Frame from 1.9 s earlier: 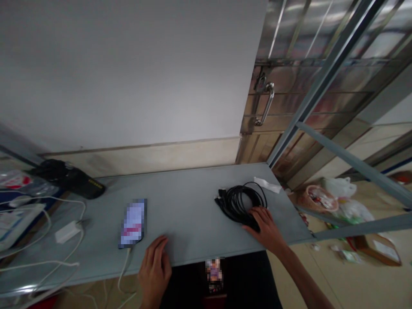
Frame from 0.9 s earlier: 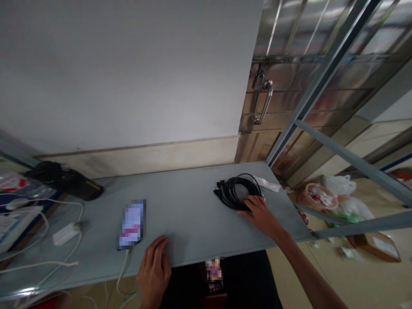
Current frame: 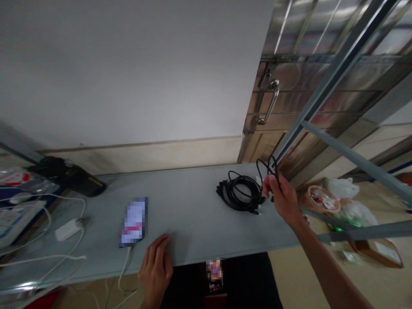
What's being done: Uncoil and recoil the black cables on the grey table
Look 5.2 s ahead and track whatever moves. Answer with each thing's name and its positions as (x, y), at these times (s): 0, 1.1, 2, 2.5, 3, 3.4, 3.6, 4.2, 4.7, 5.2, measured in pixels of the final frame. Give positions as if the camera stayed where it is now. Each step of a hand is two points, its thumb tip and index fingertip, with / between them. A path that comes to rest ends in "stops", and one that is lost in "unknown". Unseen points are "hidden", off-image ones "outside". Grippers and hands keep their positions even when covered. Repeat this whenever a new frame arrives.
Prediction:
black cable: (267, 179) (236, 223) (220, 241) (227, 254) (221, 236) (193, 240) (191, 236) (192, 209) (191, 204) (191, 204)
left hand: (165, 252)/(170, 239) (201, 271)/(202, 250) (174, 264)/(168, 235) (88, 273)/(79, 251) (154, 249)/(155, 236) (171, 246)/(178, 237) (175, 242)/(177, 236) (182, 214)/(178, 208) (168, 230)/(165, 225) (170, 237)/(172, 229)
right hand: (270, 176)/(265, 185) (283, 222)/(262, 227) (269, 245)/(254, 238) (385, 258)/(370, 248) (295, 243)/(279, 229) (195, 261)/(189, 258) (185, 273)/(184, 266) (205, 222)/(198, 220) (238, 213)/(236, 199) (245, 214)/(243, 206)

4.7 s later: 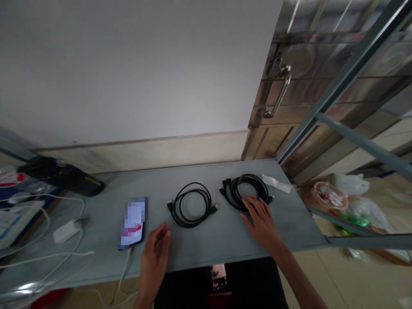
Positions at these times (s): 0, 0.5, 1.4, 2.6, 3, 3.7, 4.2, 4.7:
black cable: (248, 191) (250, 197) (291, 201) hidden (359, 283) (256, 268) (228, 271) (219, 279)
left hand: (169, 234)/(166, 227) (171, 241)/(173, 232) (172, 242)/(177, 236) (243, 303)/(258, 296) outside (69, 291)/(71, 283) (175, 266)/(178, 251) (196, 266)/(190, 264)
right hand: (244, 215)/(242, 201) (251, 216)/(249, 207) (303, 217)/(299, 224) unknown

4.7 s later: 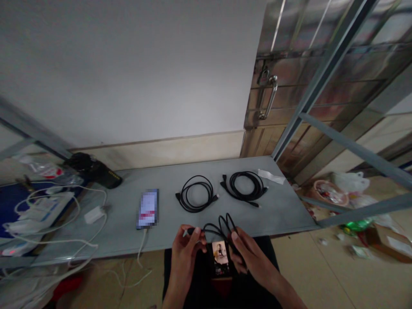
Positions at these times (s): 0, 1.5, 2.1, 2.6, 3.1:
black cable: (218, 238) (225, 223) (219, 224) (211, 216) (199, 192)
left hand: (200, 229)/(195, 232) (220, 219)/(218, 224) (219, 229)/(214, 233) (201, 219)/(200, 229) (195, 207)/(201, 207)
right hand: (232, 235)/(229, 246) (230, 215)/(239, 222) (225, 221)/(231, 228) (217, 222)/(227, 225) (212, 203)/(212, 201)

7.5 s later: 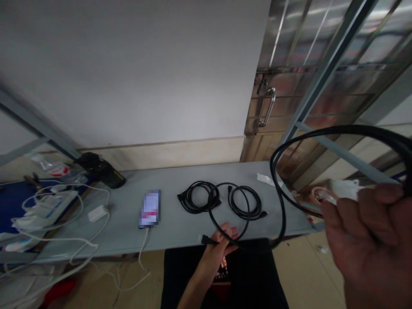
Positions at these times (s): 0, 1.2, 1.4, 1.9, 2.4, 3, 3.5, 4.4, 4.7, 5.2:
black cable: (283, 189) (232, 231) (228, 230) (204, 242) (204, 231) (205, 208) (201, 196) hidden hidden hidden
left hand: (228, 231)/(231, 225) (147, 227)/(158, 220) (150, 229)/(160, 223) (188, 227)/(201, 223) (195, 221)/(208, 225) (185, 195)/(204, 206) (188, 186)/(178, 180) (207, 209)/(206, 198) (191, 220)/(192, 212) (201, 221)/(202, 216)
right hand: (399, 196)/(367, 203) (327, 226)/(317, 224) (320, 225)/(309, 223) (228, 260)/(217, 255) (230, 259)/(213, 251) (208, 234)/(214, 233) (202, 209)/(203, 206) (241, 220)/(246, 221) (241, 218)/(245, 220) (243, 216)/(246, 218)

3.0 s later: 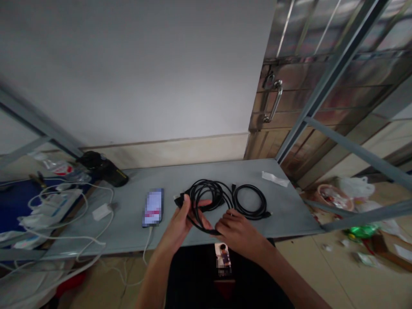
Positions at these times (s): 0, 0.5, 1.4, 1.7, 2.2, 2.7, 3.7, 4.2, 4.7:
black cable: (209, 209) (204, 195) hidden hidden hidden hidden hidden hidden hidden
black cable: (250, 202) (250, 202) (250, 202) (250, 202) (250, 202) (250, 202) (236, 219) (232, 216) (244, 220)
left hand: (189, 195)/(208, 206) (191, 185)/(181, 179) (211, 209)/(210, 197) (195, 219)/(195, 211) (205, 220)/(206, 216) (212, 203)/(212, 200) (226, 222)/(230, 222) (163, 225)/(167, 219) (158, 231)/(164, 226)
right hand: (212, 235)/(219, 234) (206, 208)/(207, 205) (246, 220)/(251, 220) (246, 218)/(250, 219) (247, 216)/(251, 218) (248, 215)/(250, 216) (232, 241)/(225, 230) (309, 225)/(296, 226) unknown

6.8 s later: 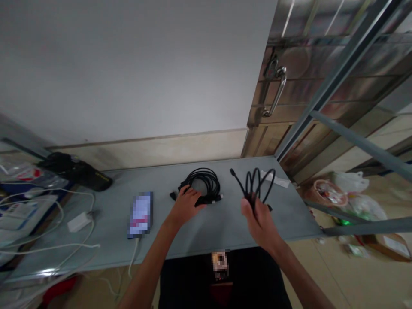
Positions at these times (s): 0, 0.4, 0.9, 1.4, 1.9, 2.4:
black cable: (256, 187) (199, 187) (197, 185) (202, 185) (202, 184) (208, 186)
left hand: (205, 204)/(203, 198) (196, 205)/(194, 191) (198, 206)/(192, 192) (198, 185)/(187, 174) (193, 185)/(187, 170) (201, 182)/(195, 170)
right hand: (240, 200)/(240, 209) (185, 206)/(192, 192) (192, 214)/(197, 199) (198, 207)/(202, 198) (209, 181)/(216, 166) (218, 182)/(214, 168)

